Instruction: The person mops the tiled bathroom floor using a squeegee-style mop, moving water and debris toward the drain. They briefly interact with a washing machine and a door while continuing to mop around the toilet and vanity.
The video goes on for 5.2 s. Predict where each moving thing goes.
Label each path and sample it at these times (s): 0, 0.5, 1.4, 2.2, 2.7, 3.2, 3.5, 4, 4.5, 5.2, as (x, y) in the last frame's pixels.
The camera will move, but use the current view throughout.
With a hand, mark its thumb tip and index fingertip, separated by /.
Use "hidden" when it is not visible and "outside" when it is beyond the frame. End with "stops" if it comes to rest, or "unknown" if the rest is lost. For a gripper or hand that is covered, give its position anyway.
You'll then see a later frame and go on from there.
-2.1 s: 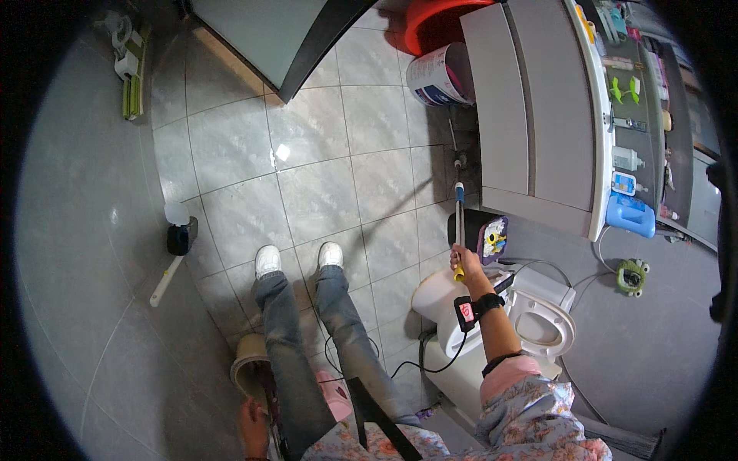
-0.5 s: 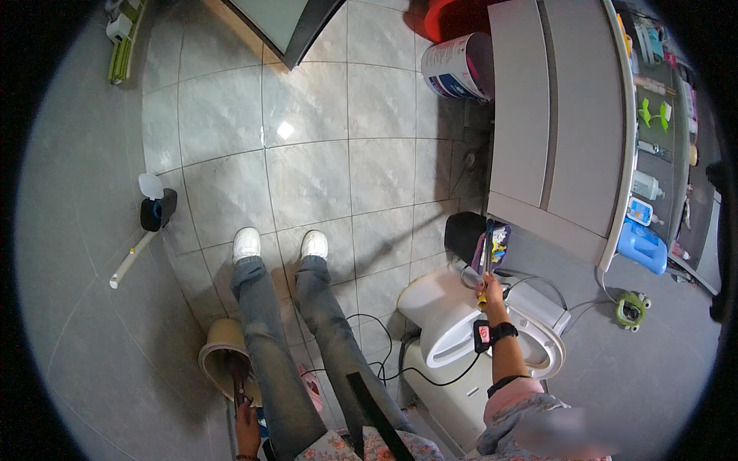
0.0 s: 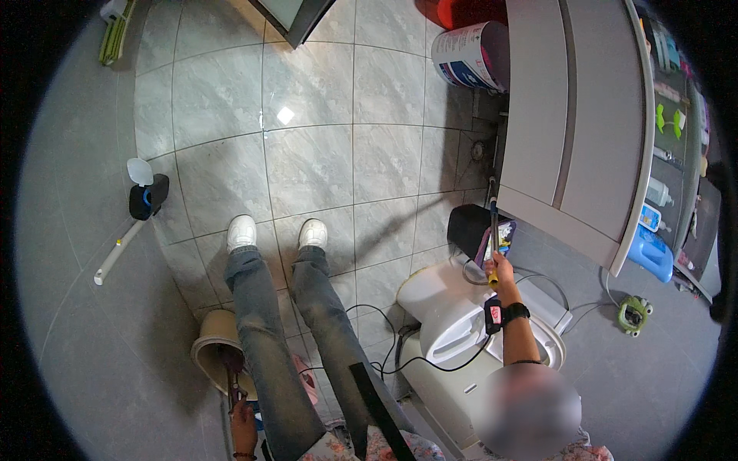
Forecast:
long-handled floor squeegee with blue grip: (494, 207) (499, 212) (489, 207) (492, 202) (493, 202) (493, 209) (489, 212) (465, 234) (479, 283) (423, 356)
left hand: (250, 406)/(246, 401) (252, 405)/(247, 397) (249, 406)/(244, 398) (253, 407)/(249, 398) (256, 406)/(249, 397) (253, 405)/(246, 396) (249, 407)/(245, 399) (244, 409)/(238, 399) (225, 408)/(216, 396) (193, 393)/(185, 378)
right hand: (495, 252)/(494, 254) (507, 245)/(506, 252) (487, 262)/(487, 261) (494, 236)/(494, 243) (497, 242)/(497, 248) (500, 259)/(499, 262) (479, 272)/(479, 270) (447, 342)/(457, 326) (515, 404)/(507, 387) outside/(435, 446)

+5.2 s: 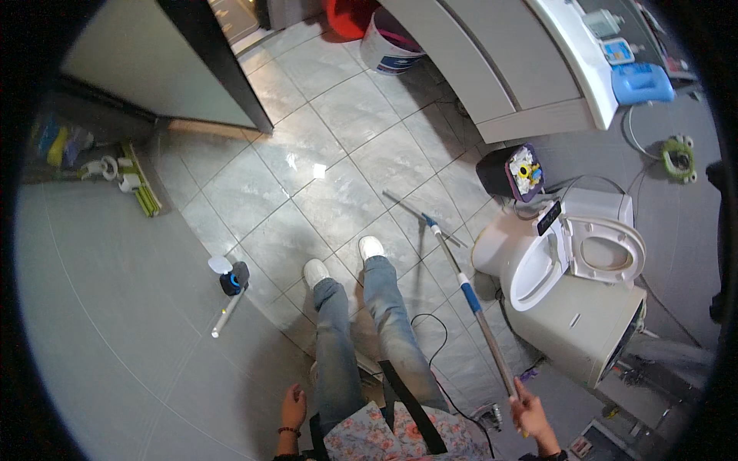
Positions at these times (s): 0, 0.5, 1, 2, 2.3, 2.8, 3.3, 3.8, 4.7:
long-handled floor squeegee with blue grip: (470, 297) (431, 348) (439, 280) (438, 276) (427, 315) (443, 200) (445, 223) (453, 297) (493, 231)
left hand: (303, 393)/(297, 386) (309, 388)/(303, 379) (299, 386)/(293, 380) (288, 391)/(284, 383) (289, 391)/(286, 384) (287, 390)/(284, 383) (286, 393)/(283, 386) (281, 388)/(277, 378) (282, 386)/(276, 379)
right hand: (512, 400)/(517, 382) (466, 442)/(472, 428) (459, 380)/(469, 361) (460, 381)/(471, 365) (446, 417)/(457, 401) (454, 283)/(464, 270) (462, 321)/(472, 307) (461, 387)/(468, 375) (492, 304)/(501, 293)

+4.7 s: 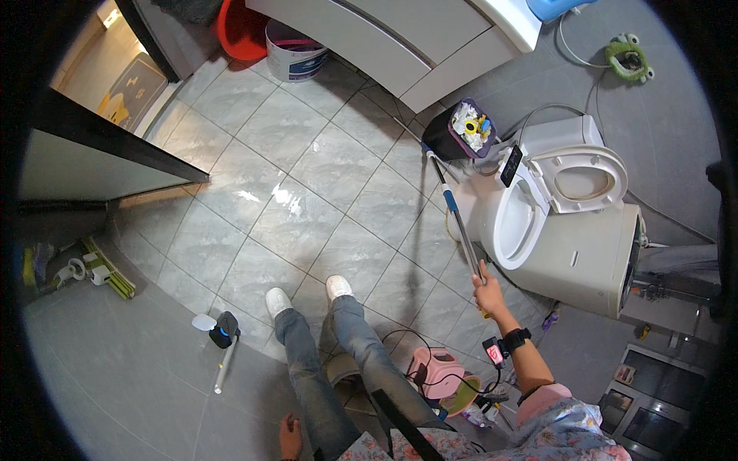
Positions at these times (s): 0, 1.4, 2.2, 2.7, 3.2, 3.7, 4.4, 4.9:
long-handled floor squeegee with blue grip: (451, 202) (478, 306) (453, 297) (429, 244) (390, 159) (400, 202) (393, 260) (368, 160)
left hand: (296, 420)/(289, 414) (303, 418)/(296, 410) (308, 411)/(300, 406) (310, 418)/(304, 413) (302, 423)/(298, 418) (308, 422)/(305, 417) (312, 421)/(309, 416) (304, 421)/(301, 416)
right hand: (474, 277)/(481, 262) (532, 388)/(534, 370) (502, 376)/(503, 358) (478, 335)/(481, 315) (434, 233)/(439, 218) (458, 299)/(463, 280) (448, 363)/(455, 341) (399, 219)/(405, 209)

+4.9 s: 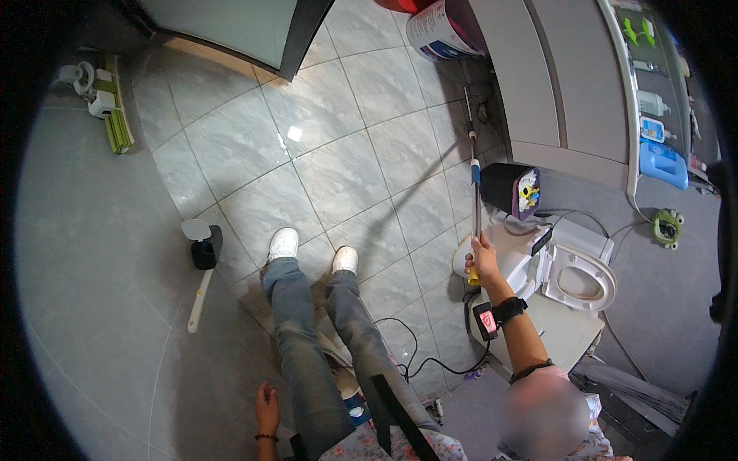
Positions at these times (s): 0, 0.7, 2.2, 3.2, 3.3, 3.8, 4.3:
long-handled floor squeegee with blue grip: (476, 175) (449, 226) (458, 234) (447, 184) (444, 176) (443, 172) (447, 165)
right hand: (475, 240)/(477, 233) (480, 342)/(486, 322) (490, 315)/(489, 292) (490, 315)/(488, 282) (487, 314)/(486, 281) (478, 318)/(478, 283) (484, 317)/(482, 284)

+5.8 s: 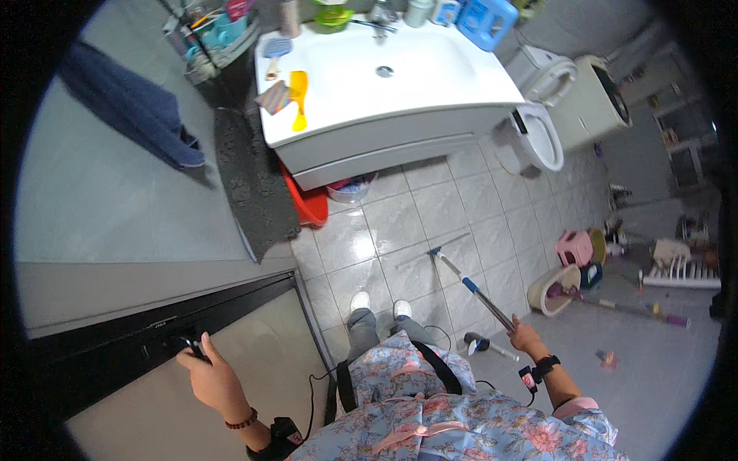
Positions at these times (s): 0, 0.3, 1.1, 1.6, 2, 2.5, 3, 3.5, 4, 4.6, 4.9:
long-handled floor squeegee with blue grip: (470, 286) (481, 313) (458, 376) (434, 377) (436, 365) (454, 309) (475, 287) (514, 310) (514, 324) (520, 264) (503, 223)
black-framed frosted glass door: (184, 386) (308, 326) stops
left hand: (204, 339)/(185, 349) (242, 347)/(208, 350) (454, 396)/(440, 398) (433, 421)/(421, 427) (428, 410)/(418, 412) (449, 349)/(443, 352) (435, 325)/(425, 329) (400, 355)/(393, 335) unknown
right hand: (510, 334)/(516, 319) (502, 373)/(499, 380) (454, 441)/(463, 431) (425, 446)/(430, 436) (433, 433)/(438, 425) (449, 375)/(456, 366) (469, 349)/(475, 340) (529, 372)/(534, 363) (543, 378)/(547, 364) (545, 315)/(545, 303) (516, 270)/(516, 258)

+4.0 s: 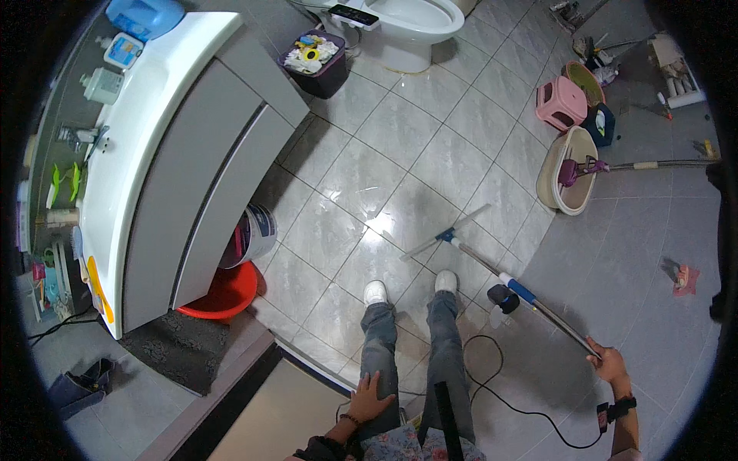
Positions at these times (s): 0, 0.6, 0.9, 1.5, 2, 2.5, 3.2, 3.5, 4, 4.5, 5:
long-handled floor squeegee with blue grip: (521, 292) (480, 206) (412, 168) (411, 161) (467, 155) (424, 89) (367, 122) (339, 170) (412, 180) (473, 246) (419, 222)
right hand: (589, 358)/(590, 335) (562, 260)/(555, 240) (480, 218)/(471, 198) (472, 216)/(466, 195) (526, 235)/(527, 215) (445, 148)/(452, 144) (383, 194)/(394, 171) (362, 262)/(375, 231) (511, 270)/(509, 242) (580, 297)/(570, 275) (498, 281)/(491, 262)

